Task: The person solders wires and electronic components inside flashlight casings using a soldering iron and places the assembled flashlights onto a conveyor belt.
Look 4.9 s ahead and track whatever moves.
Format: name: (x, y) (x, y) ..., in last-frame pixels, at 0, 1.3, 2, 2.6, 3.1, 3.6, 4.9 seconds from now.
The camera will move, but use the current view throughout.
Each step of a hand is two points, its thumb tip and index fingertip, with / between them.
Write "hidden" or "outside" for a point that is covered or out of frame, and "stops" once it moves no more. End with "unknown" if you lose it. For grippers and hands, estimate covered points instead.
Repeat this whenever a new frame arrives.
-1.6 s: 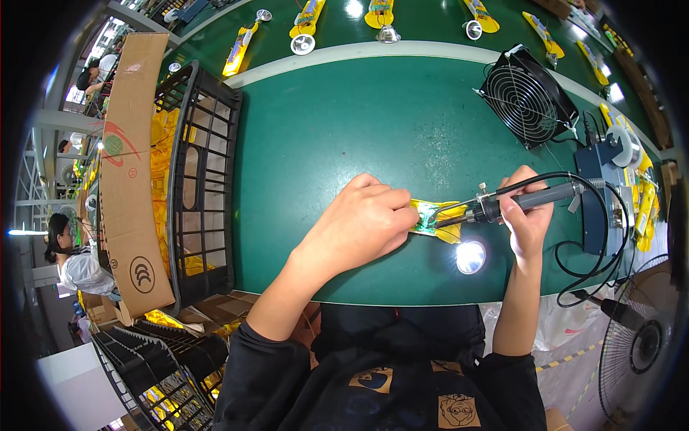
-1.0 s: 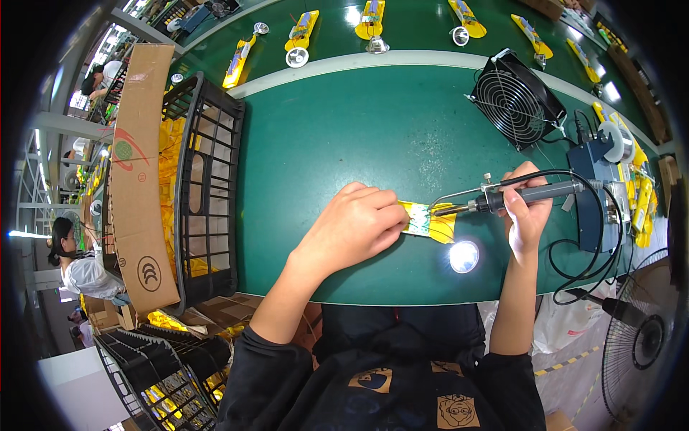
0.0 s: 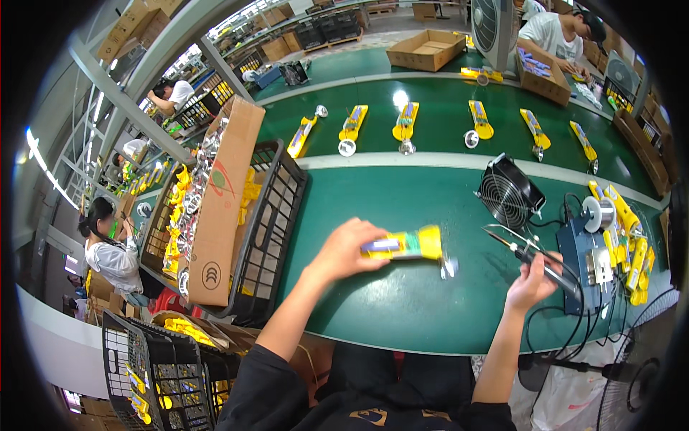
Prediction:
grey soldering iron with solder feed tube: (535, 262) (537, 276) (541, 315) (532, 311) (518, 309) (486, 281) (466, 285)
yellow flashlight casing with reflector: (401, 246) (354, 131) stops
yellow flashlight casing with reflector: (352, 123) (355, 118) (394, 308) (393, 300) stops
left hand: (386, 256)/(386, 233) (343, 141)/(338, 128) (388, 293)/(396, 276) (383, 314)/(386, 295) (396, 310)/(393, 306) stops
right hand: (540, 255)/(542, 257) (535, 263)/(535, 265) (545, 305)/(544, 306) (535, 300)/(535, 302) (520, 300)/(522, 301) (477, 277)/(486, 271) (457, 284)/(464, 280)

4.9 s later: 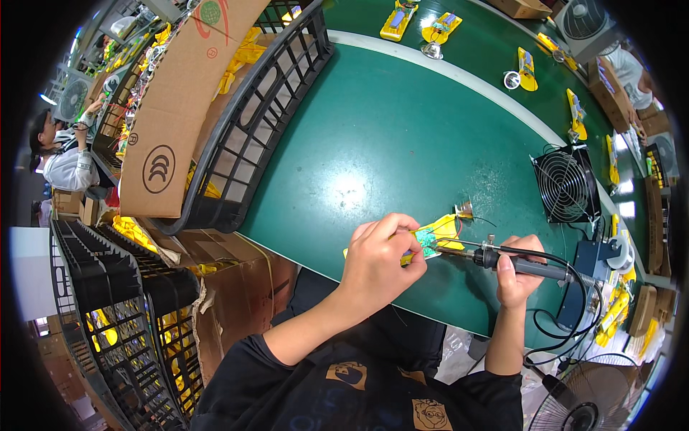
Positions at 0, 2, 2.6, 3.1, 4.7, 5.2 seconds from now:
grey soldering iron with solder feed tube: (509, 263) (509, 262) (517, 260) (524, 260) (512, 256) (511, 256)
right hand: (501, 256)/(508, 255) (500, 255)/(505, 255) (512, 254)/(516, 253) (521, 255)/(524, 249) (503, 251)/(509, 250) (503, 252)/(507, 250)

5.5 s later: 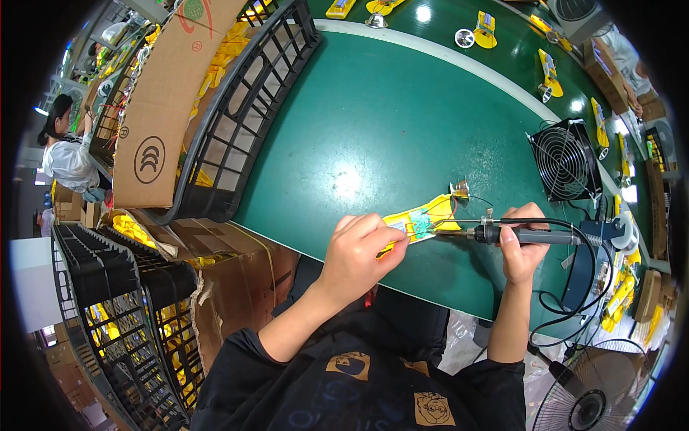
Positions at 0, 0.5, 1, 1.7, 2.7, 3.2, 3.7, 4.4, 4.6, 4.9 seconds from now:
grey soldering iron with solder feed tube: (511, 235) (520, 235) (548, 238) (560, 237) (555, 225) (577, 228) (573, 207) (558, 202) stops
yellow flashlight casing with reflector: (402, 225) (401, 226) (408, 230) (421, 9) (402, 8) stops
yellow flashlight casing with reflector: (384, 4) (384, 4) (384, 4) (384, 4) outside (421, 154) (420, 197) (416, 241) (420, 243) (421, 245)
left hand: (399, 242)/(398, 238) (400, 241)/(399, 236) (396, 241)/(390, 214) (417, 23)/(395, 17) (378, 4)/outside (401, 130)/(424, 129) (414, 206)/(395, 171) (405, 246)/(417, 234) (418, 247)/(423, 239) (424, 243)/(423, 239)
right hand: (503, 230)/(508, 229) (515, 228)/(519, 226) (554, 236)/(555, 231) (568, 232)/(563, 232) (561, 214)/(559, 218) (583, 219)/(582, 218) (580, 204)/(578, 204) (563, 191)/(562, 194) stops

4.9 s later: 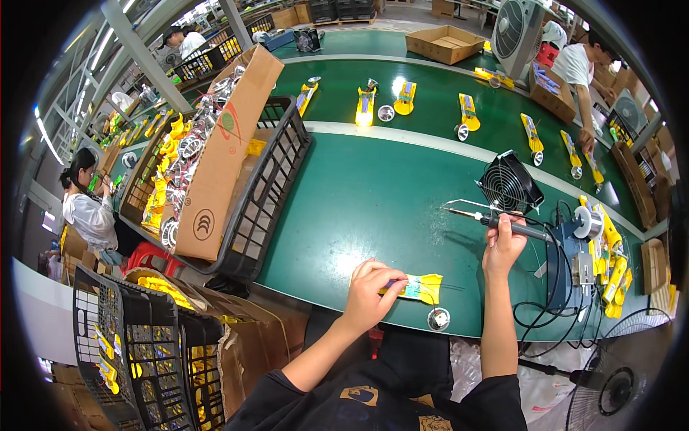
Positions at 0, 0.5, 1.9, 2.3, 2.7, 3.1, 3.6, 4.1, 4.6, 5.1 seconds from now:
grey soldering iron with solder feed tube: (505, 225) (502, 228) (466, 254) (466, 255) (475, 250) (478, 245) (479, 240) (484, 241) (471, 252) (466, 255)
right hand: (505, 213)/(506, 218) (503, 218)/(505, 220) (458, 257)/(462, 256) (458, 257)/(462, 256) (468, 250)/(471, 249) (473, 242)/(476, 241) (477, 236)/(479, 233) (483, 235)/(483, 235) (466, 253)/(469, 250) (460, 258)/(463, 254)

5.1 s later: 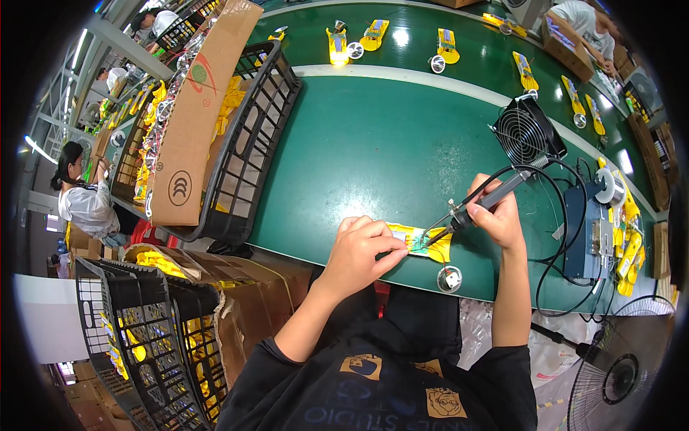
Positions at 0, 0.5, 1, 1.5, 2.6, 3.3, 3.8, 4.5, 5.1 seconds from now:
grey soldering iron with solder feed tube: (479, 208) (479, 209) (494, 199) (523, 183) (547, 199) (555, 190) (531, 173) (527, 171) (486, 201)
yellow flashlight casing with reflector: (399, 238) (399, 239) (400, 239) (400, 238) (366, 42) stops
yellow flashlight casing with reflector: (374, 34) (374, 34) (374, 34) (374, 34) (359, 27) (413, 190) (404, 216) (392, 236) (387, 235)
left hand: (401, 253)/(399, 247) (402, 252)/(399, 249) (403, 253)/(400, 249) (386, 246)/(391, 221) (357, 46)/(342, 40) (389, 163)/(407, 168) (380, 234)/(374, 200) (397, 245)/(397, 241) (390, 245)/(389, 241)
right hand: (473, 210)/(476, 206) (472, 211)/(476, 208) (488, 197)/(490, 195) (526, 171)/(526, 172) (552, 191)/(553, 194) (561, 181)/(558, 183) (532, 164)/(534, 167) (530, 160)/(531, 164) (474, 201)/(478, 200)

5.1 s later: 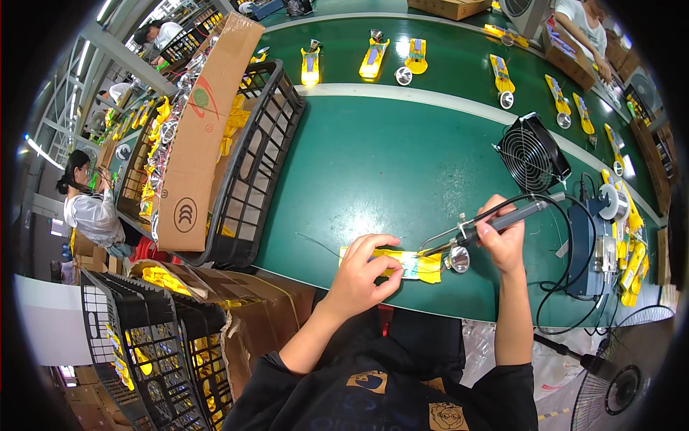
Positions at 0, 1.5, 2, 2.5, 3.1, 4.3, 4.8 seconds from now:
grey soldering iron with solder feed tube: (491, 226) (477, 235) (471, 237) (486, 228) (491, 219) (474, 235) (472, 234)
left hand: (396, 270)/(394, 266) (396, 268)/(393, 265) (396, 269)/(394, 265) (397, 269)/(394, 265) (317, 246)/(323, 247) (388, 269)/(384, 267) (388, 269)/(385, 267)
right hand: (479, 227)/(484, 225) (468, 236)/(472, 235) (462, 239)/(466, 237) (477, 226)/(482, 224) (486, 215)/(489, 212) (466, 237)/(471, 234) (463, 240)/(467, 235)

